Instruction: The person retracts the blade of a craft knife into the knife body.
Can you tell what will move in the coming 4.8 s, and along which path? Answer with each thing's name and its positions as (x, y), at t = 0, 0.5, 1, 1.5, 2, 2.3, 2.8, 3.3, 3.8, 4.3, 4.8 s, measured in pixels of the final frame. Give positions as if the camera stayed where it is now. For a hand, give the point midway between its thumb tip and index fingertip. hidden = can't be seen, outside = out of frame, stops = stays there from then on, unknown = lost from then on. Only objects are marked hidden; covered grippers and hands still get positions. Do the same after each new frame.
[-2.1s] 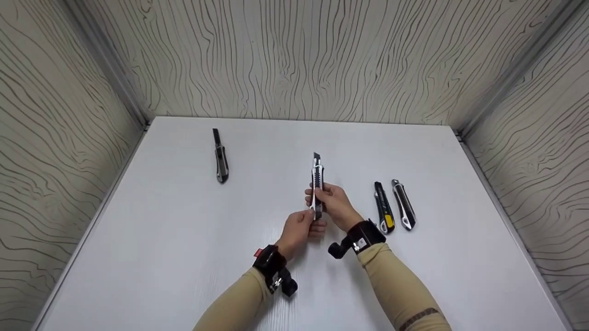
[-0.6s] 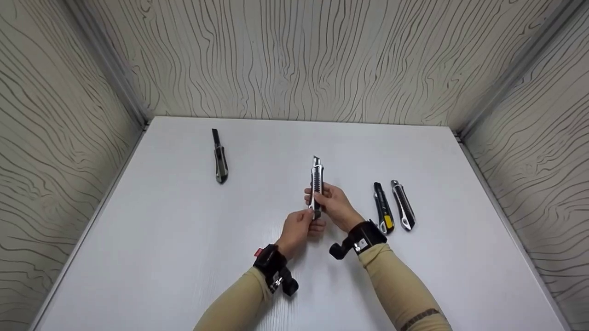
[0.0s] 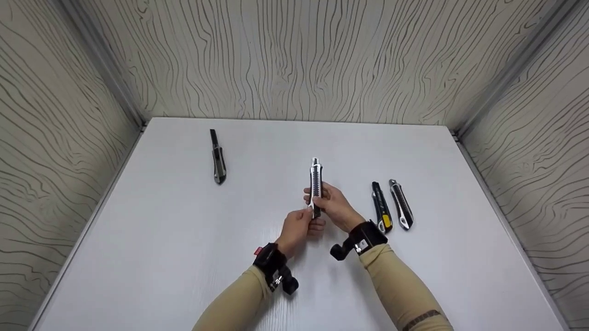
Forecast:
silver and black craft knife: (316, 188) (317, 189) (324, 192) (344, 197) (362, 202) (362, 207) (360, 209) (361, 207) (362, 206) (361, 201) (361, 201)
left hand: (323, 220) (323, 220) (330, 224) (349, 233) (359, 239) (351, 232) (344, 231) (342, 232) (331, 221) (283, 201) (232, 192)
right hand: (319, 199) (319, 202) (327, 203) (347, 210) (365, 214) (366, 218) (365, 218) (367, 220) (366, 207) (332, 207) (299, 208)

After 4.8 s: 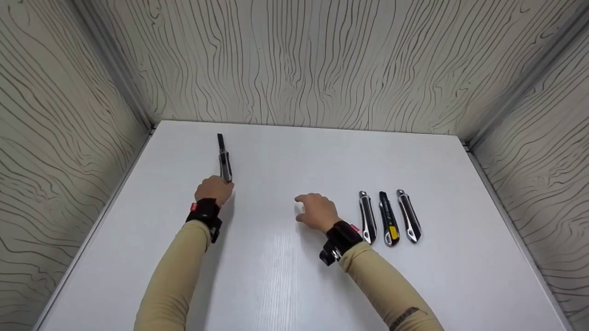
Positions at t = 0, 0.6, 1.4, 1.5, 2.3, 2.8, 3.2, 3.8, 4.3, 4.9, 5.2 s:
silver and black craft knife: (225, 165) (225, 164) (226, 165) (225, 164) (250, 167) (288, 183) (315, 198) (322, 204) (324, 204) stops
left hand: (237, 198) (235, 193) (235, 190) (235, 190) (257, 194) (292, 209) (316, 223) (324, 228) (321, 223) (326, 232) (329, 234)
right hand: (304, 217) (297, 218) (303, 219) (303, 219) (312, 218) (322, 209) (332, 198) (333, 200) (333, 199) (329, 198) (329, 196)

